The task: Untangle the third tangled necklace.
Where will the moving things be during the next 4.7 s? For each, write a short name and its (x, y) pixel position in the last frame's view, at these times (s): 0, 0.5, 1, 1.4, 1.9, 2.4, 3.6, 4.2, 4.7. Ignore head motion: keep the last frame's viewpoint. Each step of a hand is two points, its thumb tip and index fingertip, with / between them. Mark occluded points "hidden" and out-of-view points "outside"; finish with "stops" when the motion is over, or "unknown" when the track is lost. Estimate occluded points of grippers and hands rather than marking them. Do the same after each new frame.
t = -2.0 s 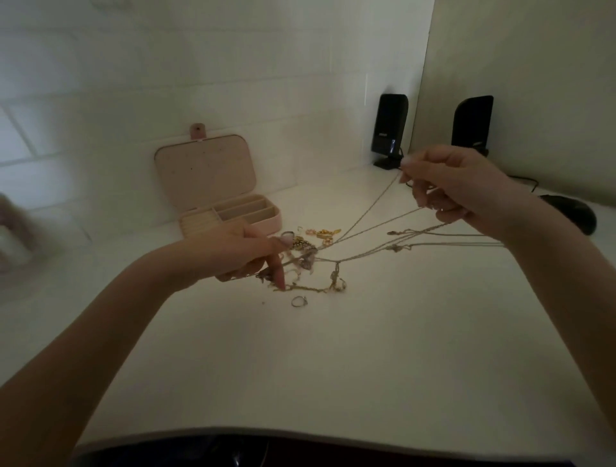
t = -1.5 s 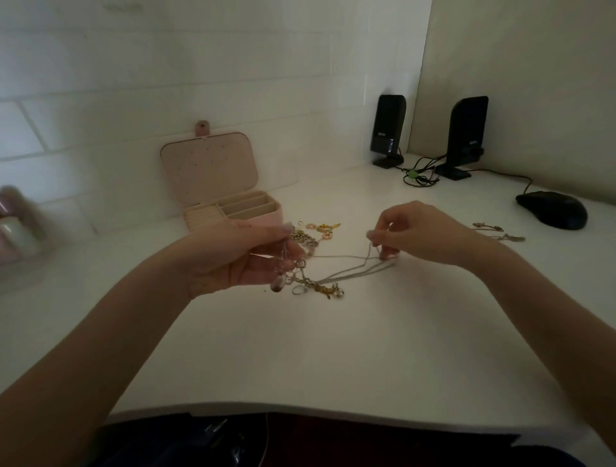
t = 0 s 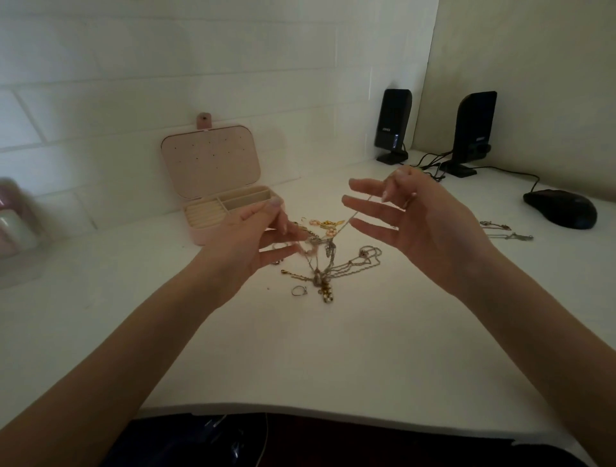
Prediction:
tangled necklace chains: (325, 270) (329, 271) (325, 287) (331, 268) (338, 270) (350, 280) (402, 270) (361, 281) (355, 279)
left hand: (277, 197)/(283, 228) (281, 188)/(282, 219) (287, 187)/(288, 219) (300, 201)/(318, 225) (337, 264)/(338, 232) (330, 261)/(335, 244) (164, 282)/(171, 298) (335, 262)/(332, 249) (335, 256)/(336, 248)
right hand: (389, 182)/(389, 200) (369, 190)/(369, 211) (315, 267)/(322, 267) (328, 244)/(322, 256) (342, 227)/(334, 240) (355, 215)/(360, 234) (412, 176)/(407, 186) (336, 183)/(320, 196) (340, 180)/(328, 195)

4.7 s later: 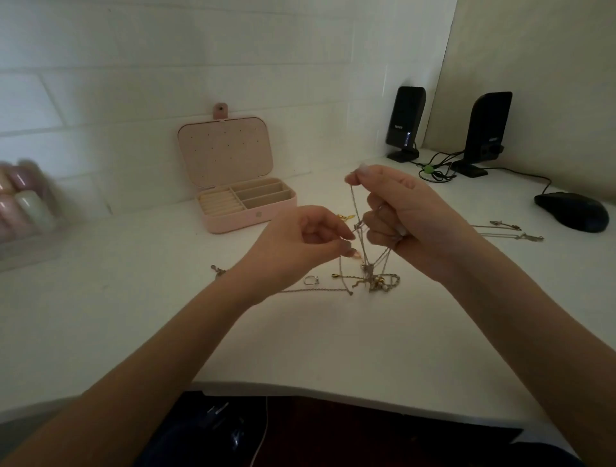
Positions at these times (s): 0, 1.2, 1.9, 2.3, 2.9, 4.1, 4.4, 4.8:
tangled necklace chains: (370, 270) (343, 268) (355, 272) (378, 267) (376, 266) (376, 261) (376, 263) (372, 265)
left hand: (350, 247)/(351, 239) (315, 201)/(326, 187) (363, 258)/(356, 255) (350, 264)/(345, 269) (342, 215)/(350, 232) (353, 239)/(354, 238) (349, 239)/(351, 244) (351, 238)/(354, 246)
right hand: (360, 171)/(346, 186) (361, 212)/(361, 229) (382, 180)/(385, 199) (398, 201)/(403, 220) (344, 252)/(340, 247) (361, 235)/(359, 231) (360, 236)/(357, 231) (361, 236)/(352, 231)

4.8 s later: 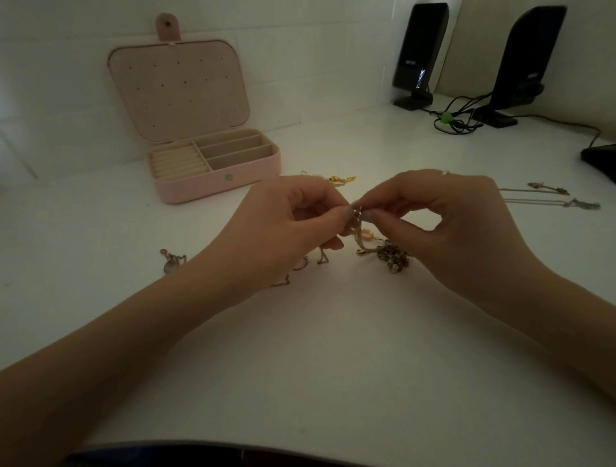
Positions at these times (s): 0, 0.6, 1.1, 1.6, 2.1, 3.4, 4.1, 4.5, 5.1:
tangled necklace chains: (383, 250) (360, 228) (385, 255) (393, 261) (385, 258) (388, 257) (385, 256) (371, 260) (378, 262)
left hand: (353, 212)/(357, 223) (351, 225)/(350, 245) (352, 211)/(351, 219) (360, 206)/(353, 217) (338, 217)/(335, 221) (369, 230)/(360, 231) (357, 213)/(354, 222) (359, 231)/(354, 237) (350, 230)/(343, 236)
right hand: (367, 208)/(354, 202) (361, 220)/(363, 220) (363, 201)/(363, 214) (350, 218)/(361, 202) (356, 206)/(359, 215) (372, 195)/(389, 182) (361, 209)/(358, 205) (365, 231)/(364, 229) (354, 230)/(351, 224)

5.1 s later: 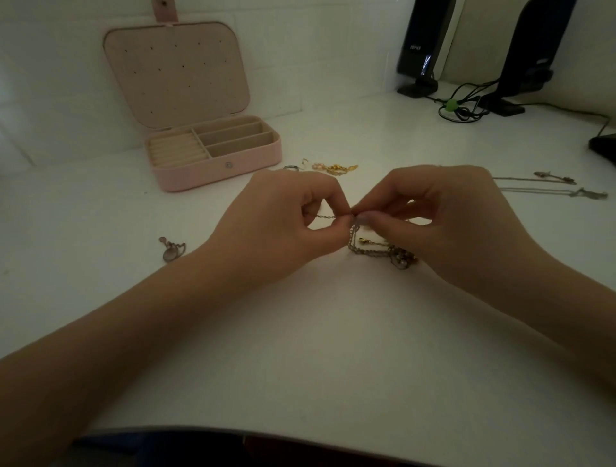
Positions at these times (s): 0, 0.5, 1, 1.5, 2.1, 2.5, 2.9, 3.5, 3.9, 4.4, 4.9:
tangled necklace chains: (380, 250) (374, 249) (388, 249) (388, 250) (387, 244) (381, 246) (382, 247) (384, 245) (393, 245) (405, 250) (409, 249)
left hand: (352, 218)/(345, 224) (357, 207)/(354, 221) (355, 210)/(353, 229) (347, 197)/(349, 228) (342, 187)/(327, 218) (357, 199)/(352, 197) (359, 200)/(351, 204) (366, 214)/(352, 219) (354, 213)/(354, 227) (351, 215)/(346, 227) (358, 199)/(367, 210)
right hand: (355, 218)/(353, 212) (368, 213)/(358, 219) (369, 205)/(365, 214) (371, 185)/(365, 191) (368, 199)/(365, 202) (375, 200)/(371, 189) (362, 194)/(362, 180) (366, 195)/(367, 194) (369, 186)/(365, 184) (387, 183)/(377, 168) (395, 180)/(380, 159)

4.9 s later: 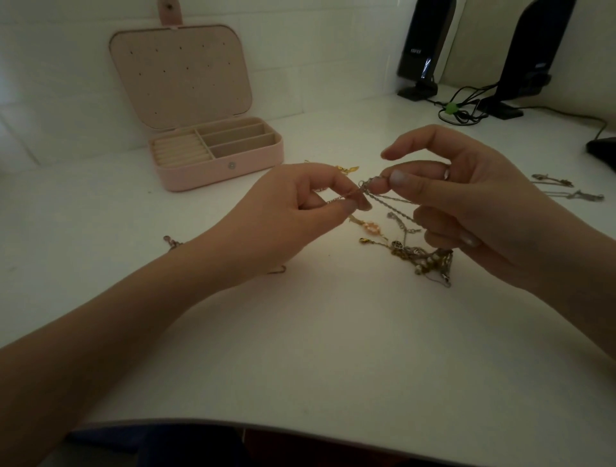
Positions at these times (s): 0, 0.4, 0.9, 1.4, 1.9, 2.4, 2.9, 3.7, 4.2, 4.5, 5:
tangled necklace chains: (409, 248) (410, 247) (410, 243) (399, 249) (398, 241) (401, 242) (409, 250) (405, 245) (398, 245) (402, 241) (396, 242)
left hand: (359, 199)/(368, 210) (371, 207)/(363, 213) (361, 211)/(363, 232) (366, 206)/(355, 237) (365, 223)/(360, 248) (369, 211)/(372, 226) (368, 203)/(372, 229) (363, 206)/(370, 199) (361, 204)/(370, 201) (352, 191)/(355, 197) (355, 196)/(356, 207)
right hand: (396, 181)/(381, 161) (390, 195)/(387, 177) (391, 183)/(378, 199) (361, 217)/(365, 208) (382, 202)/(384, 217) (373, 190)/(394, 232) (382, 226)/(359, 219) (388, 210)/(364, 219) (375, 204)/(355, 230) (373, 187)/(370, 194) (376, 182)/(376, 192)

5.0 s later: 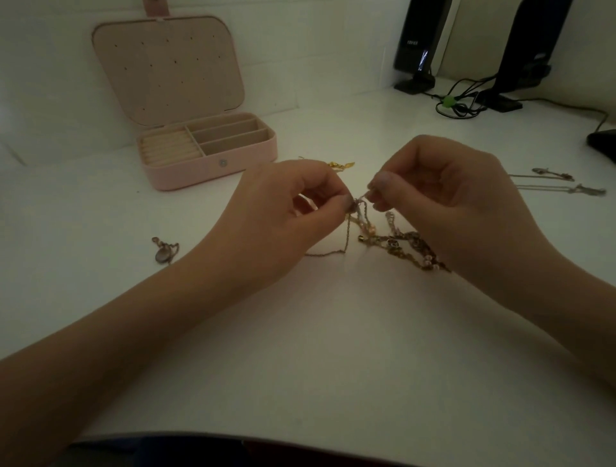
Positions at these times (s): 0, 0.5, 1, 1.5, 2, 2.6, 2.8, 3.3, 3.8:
tangled necklace chains: (393, 241) (362, 231) (361, 234) (361, 231) (368, 237) (371, 237) (366, 236) (359, 238) (362, 225)
left hand: (349, 193)/(351, 205) (353, 191)/(353, 212) (356, 201)/(354, 218) (347, 199)/(346, 212) (351, 198)/(351, 214) (341, 193)/(338, 209) (346, 195)/(343, 212) (354, 205)/(349, 219) (357, 193)/(359, 211)
right hand: (371, 179)/(371, 189) (357, 203)/(359, 197) (364, 208)/(359, 200) (363, 211)/(359, 214) (359, 211)/(357, 191) (362, 206)/(367, 197) (360, 207)/(354, 200) (359, 214)/(357, 214) (361, 197)/(359, 207)

